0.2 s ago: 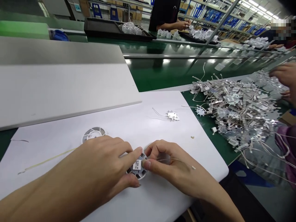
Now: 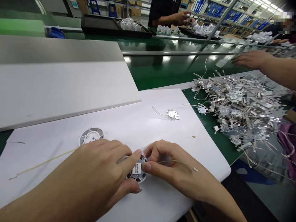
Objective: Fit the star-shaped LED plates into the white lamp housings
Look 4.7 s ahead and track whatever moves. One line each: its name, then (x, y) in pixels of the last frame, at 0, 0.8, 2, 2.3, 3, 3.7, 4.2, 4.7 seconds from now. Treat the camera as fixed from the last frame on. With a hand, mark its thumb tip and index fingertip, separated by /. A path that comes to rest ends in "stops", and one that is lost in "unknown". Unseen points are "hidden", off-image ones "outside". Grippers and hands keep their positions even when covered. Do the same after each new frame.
white round lamp housing: (137, 169) (139, 171) (138, 168) (141, 157) (148, 131) stops
white round lamp housing: hidden hidden hidden hidden hidden (134, 163) (133, 166) (128, 174)
star-shaped LED plate with wires: (137, 168) (139, 170) (139, 168) (142, 155) (149, 128) stops
right hand: (138, 163)/(153, 169) (139, 164)/(154, 174) (150, 165)/(144, 173) (157, 148)/(153, 155) (133, 174)/(123, 184) (145, 167)/(150, 190) (162, 171)/(157, 178) (174, 108)/(171, 114)

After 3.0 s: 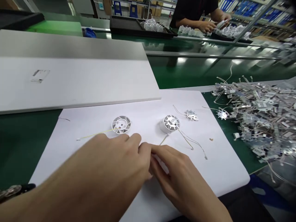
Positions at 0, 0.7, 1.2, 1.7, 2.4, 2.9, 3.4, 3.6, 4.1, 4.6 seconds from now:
white round lamp housing: hidden (150, 152) (149, 155) (150, 158) (151, 168) (151, 168) (151, 168) (151, 168) (153, 163) (154, 163)
star-shaped LED plate with wires: (191, 115) (191, 115) (191, 115) (191, 113) (177, 140) (173, 137) (170, 135) (164, 151) (153, 162) (153, 163)
left hand: (126, 179)/(133, 174) (145, 164)/(145, 165) (141, 164)/(149, 169) (162, 149)/(168, 146) (189, 149)/(186, 132) (196, 160)/(179, 133) (175, 147)/(177, 134) (150, 151)/(167, 147) (135, 165)/(142, 165) (141, 165)/(140, 168)
right hand: (154, 159)/(145, 166) (164, 156)/(168, 176) (184, 160)/(178, 166) (197, 106)/(193, 113) (191, 129)/(185, 150) (189, 134)/(185, 145) (180, 138)/(180, 147) (164, 150)/(174, 158) (149, 155)/(161, 160) (151, 156)/(165, 169)

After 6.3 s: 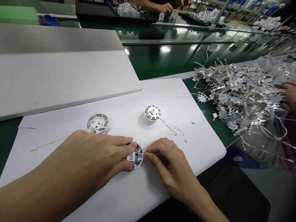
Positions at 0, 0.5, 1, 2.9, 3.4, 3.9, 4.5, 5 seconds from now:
white round lamp housing: (134, 156) (129, 157) (143, 128) stops
white round lamp housing: (98, 125) (98, 125) (92, 126) hidden hidden (112, 167) stops
star-shaped LED plate with wires: (135, 155) (129, 154) (144, 126) stops
star-shaped LED plate with wires: (202, 97) (202, 97) (202, 97) (202, 97) (188, 102) (165, 109) (127, 134) (125, 136)
right hand: (149, 151)/(145, 159) (142, 167)/(132, 166) (106, 136)/(94, 138) (147, 150)/(150, 162) (189, 88)/(192, 91) (168, 72)/(170, 89) (120, 114)/(125, 127) (121, 122)/(126, 130)

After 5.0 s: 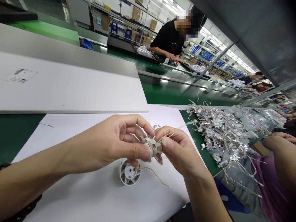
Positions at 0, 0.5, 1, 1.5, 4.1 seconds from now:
white round lamp housing: (129, 172) (129, 172) (129, 172) (134, 172) (116, 147)
star-shaped LED plate with wires: (153, 147) (149, 146) (143, 158) (135, 172) (117, 146)
left hand: (160, 150)/(154, 141) (154, 148)/(154, 138) (144, 161)/(151, 165) unknown
right hand: (159, 137)/(155, 143) (157, 139)/(155, 150) (140, 167)/(148, 167) (139, 167)/(154, 181) (149, 158)/(140, 134)

